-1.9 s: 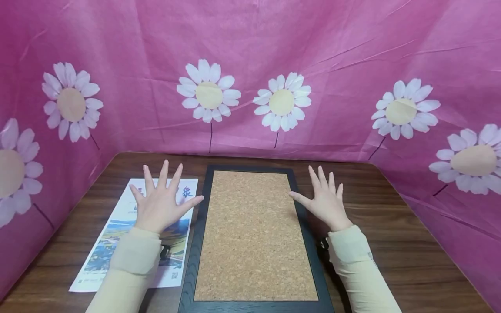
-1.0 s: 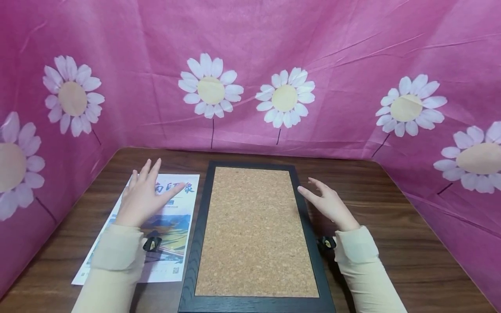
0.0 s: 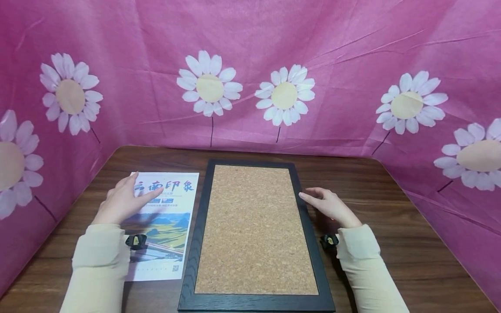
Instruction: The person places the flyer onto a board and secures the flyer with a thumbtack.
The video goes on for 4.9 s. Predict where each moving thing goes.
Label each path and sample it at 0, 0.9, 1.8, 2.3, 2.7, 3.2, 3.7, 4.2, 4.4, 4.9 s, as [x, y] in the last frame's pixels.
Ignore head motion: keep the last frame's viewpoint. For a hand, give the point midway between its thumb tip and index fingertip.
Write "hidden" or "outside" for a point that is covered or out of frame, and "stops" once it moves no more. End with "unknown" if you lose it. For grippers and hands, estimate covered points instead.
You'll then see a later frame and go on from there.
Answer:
printed travel flyer: [144, 222] [144, 222] [151, 222] [153, 218] [149, 213] [144, 212] [145, 211] [161, 213] [169, 214] [183, 216]
left hand: [149, 180] [129, 191] [121, 204] [119, 201] [113, 198] [109, 196] [114, 192] [136, 189] [143, 189] [158, 191]

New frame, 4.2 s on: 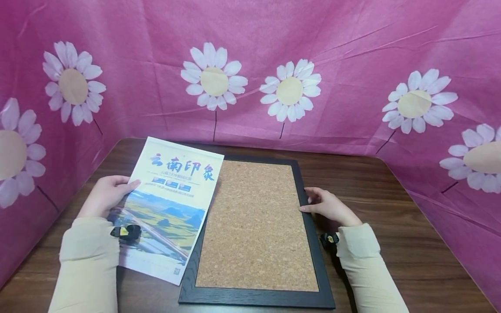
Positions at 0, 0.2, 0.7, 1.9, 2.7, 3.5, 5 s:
printed travel flyer: [164, 207] [171, 208] [185, 211] [206, 211] [221, 214] [229, 217] [248, 215]
left hand: [138, 183] [145, 183] [161, 185] [181, 191] [195, 195] [204, 196] [220, 198]

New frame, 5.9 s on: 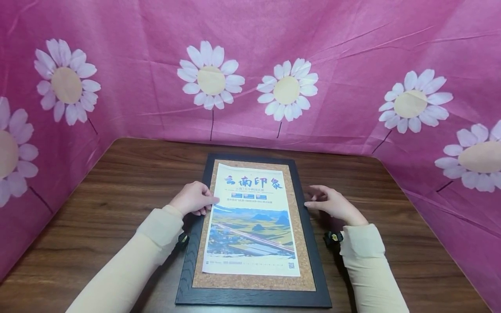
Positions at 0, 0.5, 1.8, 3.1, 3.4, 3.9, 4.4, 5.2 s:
small thumbtack: hidden [333, 212] [329, 216] [325, 209] [322, 208] [320, 204] [318, 197] [303, 192]
left hand: [218, 205] [218, 205] [218, 204] [210, 198] [206, 198] [203, 197] stops
right hand: [314, 197] [332, 203] [338, 218] [335, 212] [332, 210] [329, 204] [326, 198] [312, 192]

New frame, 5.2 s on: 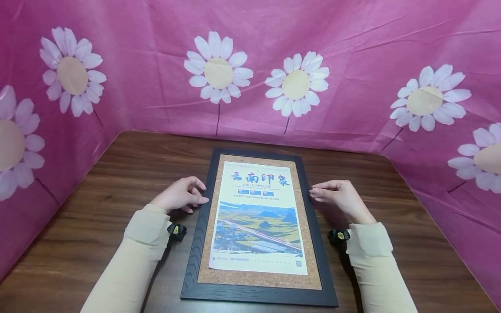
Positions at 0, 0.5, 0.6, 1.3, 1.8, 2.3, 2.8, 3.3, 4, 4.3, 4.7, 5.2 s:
small thumbtack: [310, 190] [295, 175] [290, 173] [259, 162] [255, 166] stops
right hand: [320, 191] [301, 177] [296, 175] [265, 164] [263, 169] stops

